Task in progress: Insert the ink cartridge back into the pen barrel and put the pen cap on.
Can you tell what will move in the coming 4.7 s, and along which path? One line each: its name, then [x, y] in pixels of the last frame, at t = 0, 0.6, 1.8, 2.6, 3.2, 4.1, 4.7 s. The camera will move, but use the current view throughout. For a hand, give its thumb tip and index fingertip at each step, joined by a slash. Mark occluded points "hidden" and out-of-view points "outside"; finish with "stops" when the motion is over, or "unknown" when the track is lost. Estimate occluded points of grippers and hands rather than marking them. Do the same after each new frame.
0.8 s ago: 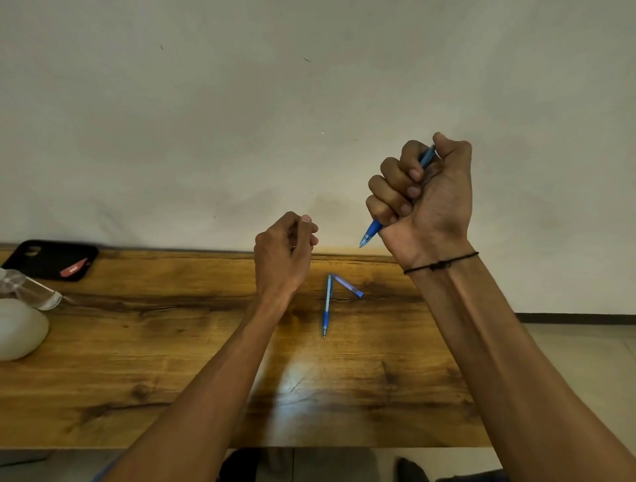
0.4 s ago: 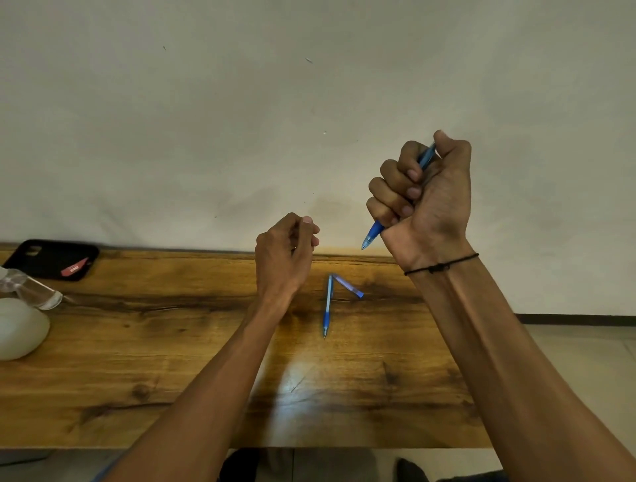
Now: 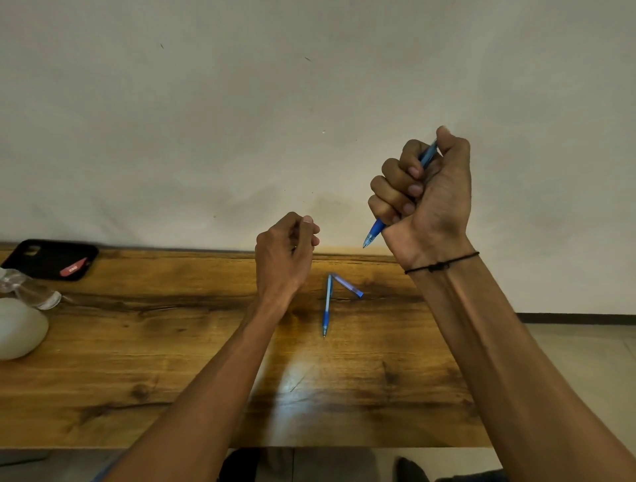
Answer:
blue click pen: [401, 193] [403, 193] [402, 196] [404, 197] [405, 195] [374, 209] [352, 244]
left hand: [304, 216]/[313, 226] [306, 221]/[312, 227] [313, 224]/[316, 231] [312, 224]/[316, 231] [313, 224]/[316, 232] [320, 224]/[333, 232] [348, 262]/[347, 259]
right hand: [433, 137]/[419, 180] [436, 137]/[424, 178] [434, 141]/[421, 182] [436, 142]/[425, 181] [439, 140]/[425, 180] [390, 175]/[370, 180] [352, 215]/[346, 218]

